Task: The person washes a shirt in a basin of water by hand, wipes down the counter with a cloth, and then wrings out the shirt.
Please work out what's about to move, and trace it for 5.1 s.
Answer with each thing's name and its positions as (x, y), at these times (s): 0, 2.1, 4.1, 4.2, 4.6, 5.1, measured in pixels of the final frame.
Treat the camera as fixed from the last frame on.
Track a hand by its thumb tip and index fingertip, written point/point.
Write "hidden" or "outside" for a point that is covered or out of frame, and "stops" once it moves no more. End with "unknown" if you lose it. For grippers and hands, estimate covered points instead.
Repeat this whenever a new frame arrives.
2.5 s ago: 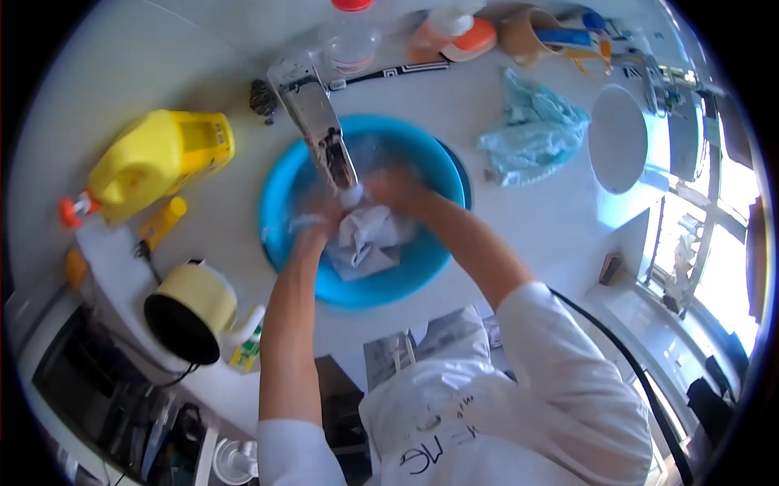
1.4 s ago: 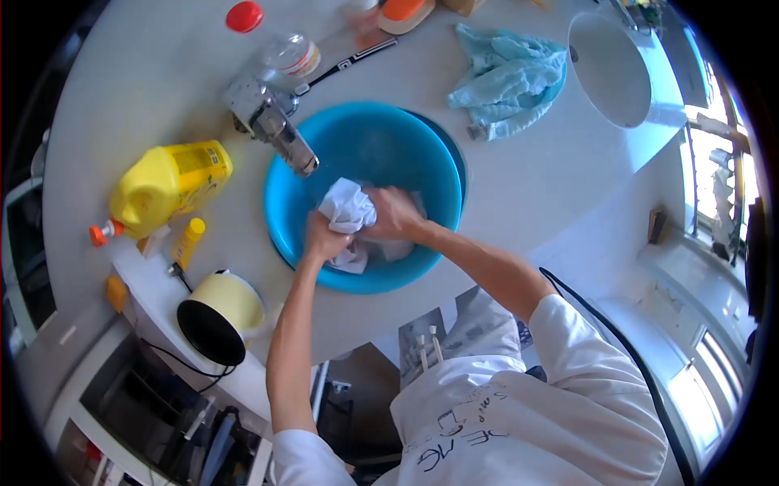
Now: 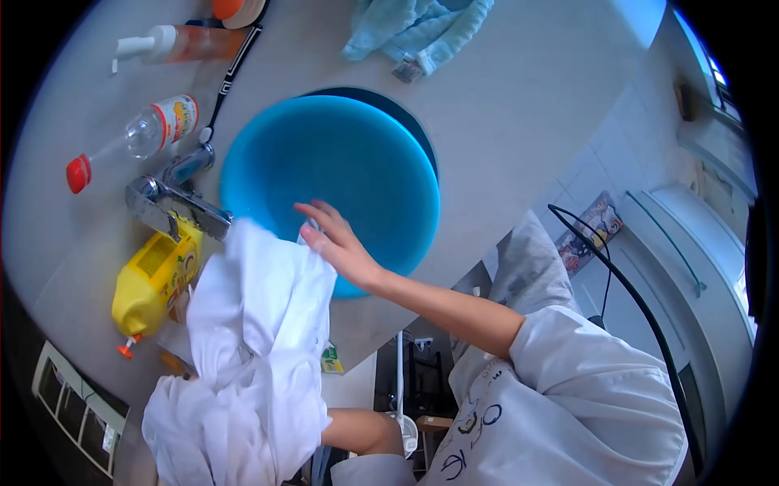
white wet shirt: (243, 358) (224, 389) (167, 449) (160, 408) outside outside
left hand: (298, 329)/(278, 307) (281, 350)/(219, 326) (168, 471)/(117, 414) (170, 336)/(121, 354) unknown
right hand: (301, 238)/(299, 209) (231, 439)/(194, 406) (286, 477)/(171, 401) outside/(114, 390) unknown

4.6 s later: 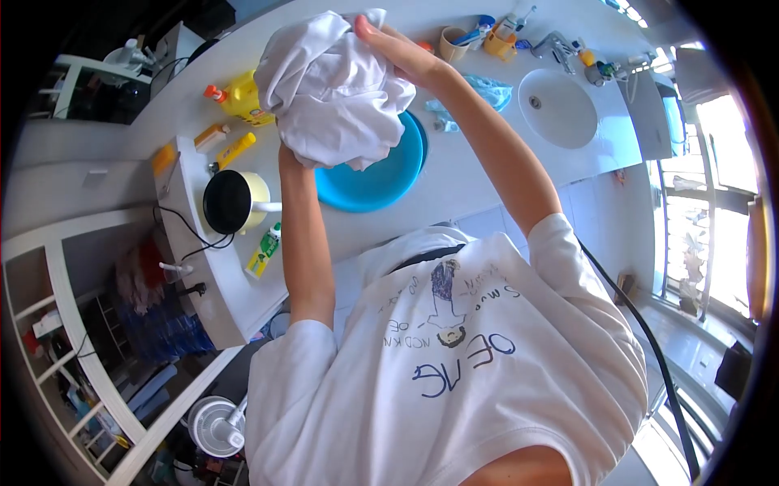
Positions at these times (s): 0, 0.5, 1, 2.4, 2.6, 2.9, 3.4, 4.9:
white wet shirt: (335, 91) (321, 116) (324, 116) (369, 144) (355, 150) (362, 149) (321, 116) (269, 95)
blue plastic basin: (368, 158) (368, 158) (368, 158) (368, 158) (368, 158) (368, 158) (368, 158) (410, 117)
right hand: (353, 27)/(353, 36) (293, 99)/(325, 55) outside/(315, 18) (310, 137)/(307, 112) (301, 125)/(313, 111) (320, 107)/(340, 97) (421, 134)/(424, 129) (412, 104)/(432, 110)

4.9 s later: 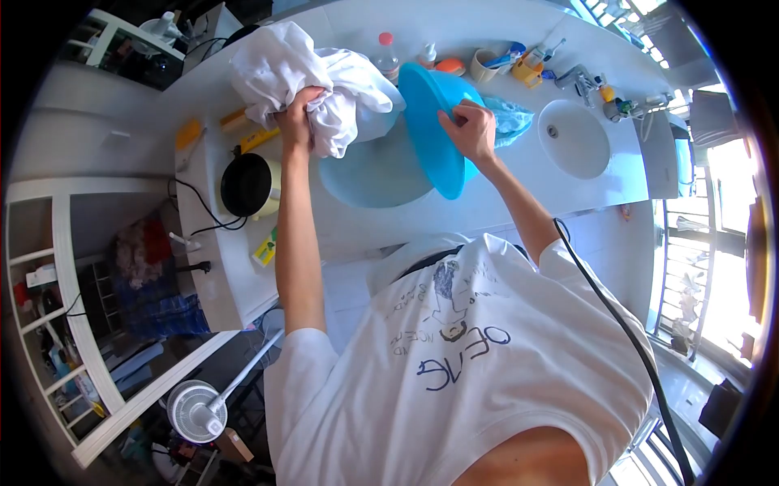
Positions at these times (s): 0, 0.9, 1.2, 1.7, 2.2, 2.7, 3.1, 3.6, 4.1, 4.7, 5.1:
white wet shirt: (312, 85) (336, 79) (380, 119) (386, 159) (387, 158) (416, 165) (361, 157) (395, 116) (392, 84) (417, 55) (391, 115)
blue plastic basin: (438, 129) (430, 140) (384, 159) stops
left hand: (308, 90)/(315, 85) (358, 85)/(345, 75) (354, 93)/(366, 94) (368, 185)/(365, 186) (393, 202)/(386, 202) (358, 191)/(350, 183) (284, 163)/(311, 130) (304, 65)/(290, 81) outside unknown
right hand: (443, 116)/(460, 125) (457, 142)/(473, 155) (448, 177)/(454, 172) (518, 190)/(514, 190) (561, 202)/(555, 202) (483, 179)/(477, 176) (387, 183)/(383, 156) (451, 96)/(452, 83) (447, 87)/(440, 80) (460, 92)/(464, 75) (431, 161)/(435, 157)

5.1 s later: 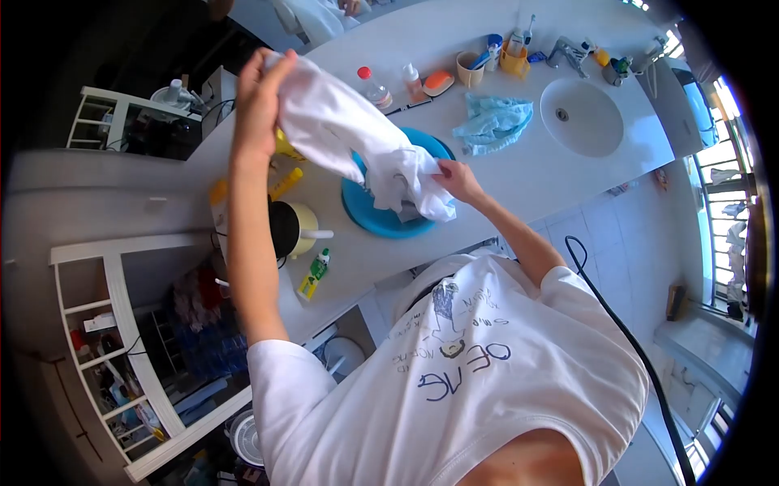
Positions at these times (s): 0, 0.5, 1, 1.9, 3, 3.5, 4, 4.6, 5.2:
white wet shirt: (371, 148) (407, 189) (398, 184) (390, 154) (383, 151) (341, 150) (335, 160) (384, 158) (377, 164)
left hand: (291, 58)/(285, 68) (376, 201)/(363, 198) (420, 227)/(409, 213) (351, 158)/(353, 138) (316, 100)/(319, 90) (183, 113)/(215, 97) (207, 116)/(237, 97) (260, 97)/(308, 70) (272, 106)/(320, 82)
right hand: (434, 177)/(438, 172) (432, 230)/(432, 220) (385, 212)/(385, 199) (404, 204)/(402, 175) (403, 113)/(395, 97) (417, 102)/(411, 98) (404, 118)/(422, 106) (382, 231)/(383, 209) (393, 199)/(407, 183)

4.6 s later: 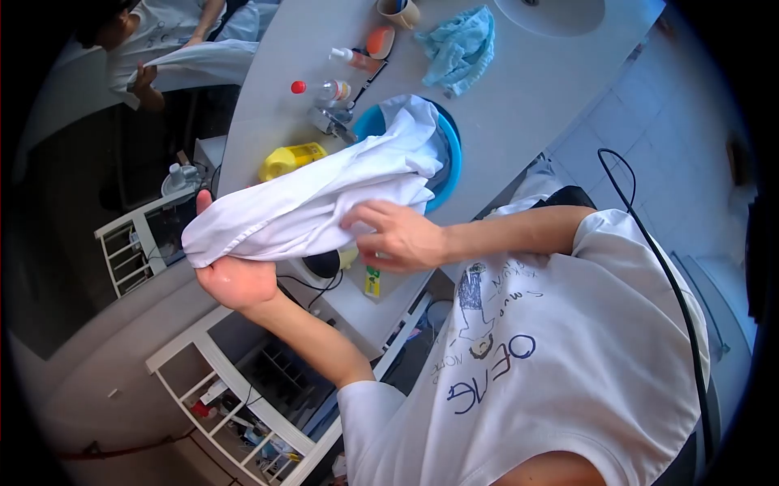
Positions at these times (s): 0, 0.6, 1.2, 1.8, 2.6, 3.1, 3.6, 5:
white wet shirt: (335, 188) (334, 198) (330, 195) (405, 149) stops
left hand: (188, 243)/(201, 194) (199, 247)/(213, 201) (209, 225)/(225, 185) (396, 215)/(386, 212) (487, 252)/(486, 248) (478, 217)/(480, 220) (489, 252)/(488, 253) (573, 99)/(545, 79)
right hand: (368, 260)/(355, 244) (361, 227)/(368, 202) (371, 221)/(372, 200) outside outside unknown

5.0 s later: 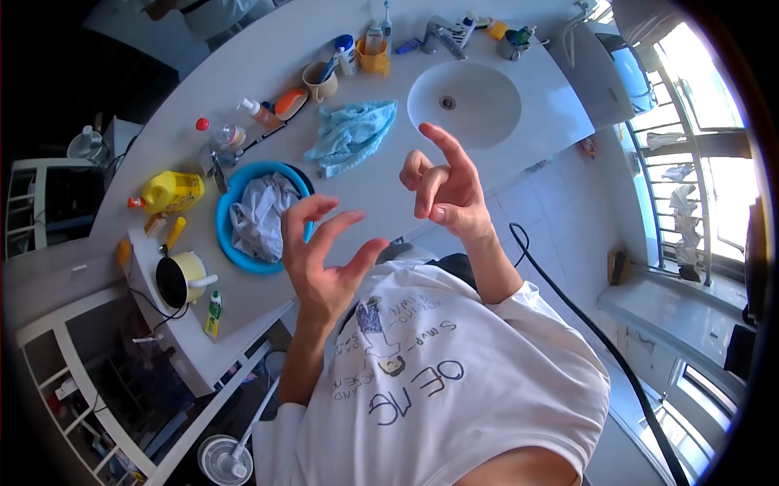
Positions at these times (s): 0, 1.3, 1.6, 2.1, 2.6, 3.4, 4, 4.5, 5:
left hand: (375, 237)/(355, 218) (362, 254)/(357, 248) (370, 252)/(365, 244) (365, 250)/(342, 227) (322, 258)/(308, 243) (352, 269)/(344, 251) (291, 261)/(346, 232) (276, 308)/(300, 275) (245, 338)/(249, 319)
right hand: (434, 214)/(420, 126) (409, 245)/(411, 232) (400, 246)/(398, 233) (409, 239)/(415, 220) (534, 101)/(541, 92) (476, 123)/(464, 113) (443, 140)/(443, 143) (358, 139)/(355, 119) (350, 134)/(360, 123)

